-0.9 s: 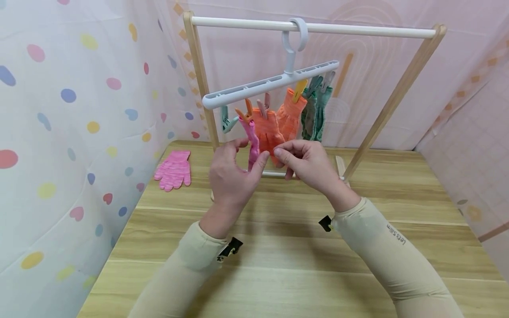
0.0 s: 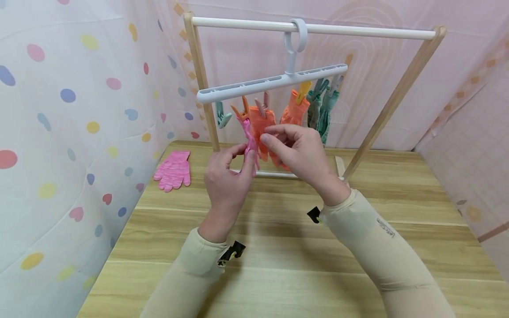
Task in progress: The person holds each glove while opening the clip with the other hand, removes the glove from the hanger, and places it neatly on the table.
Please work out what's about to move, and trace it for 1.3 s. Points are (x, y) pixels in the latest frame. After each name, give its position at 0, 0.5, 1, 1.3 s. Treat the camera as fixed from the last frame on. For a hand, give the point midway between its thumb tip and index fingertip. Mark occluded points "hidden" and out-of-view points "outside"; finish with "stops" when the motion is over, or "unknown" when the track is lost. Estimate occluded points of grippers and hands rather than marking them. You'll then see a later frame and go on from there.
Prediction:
pink knit glove: (251, 146) (252, 151) (255, 158) (257, 160)
right hand: (251, 137) (236, 114) (236, 113) (233, 109)

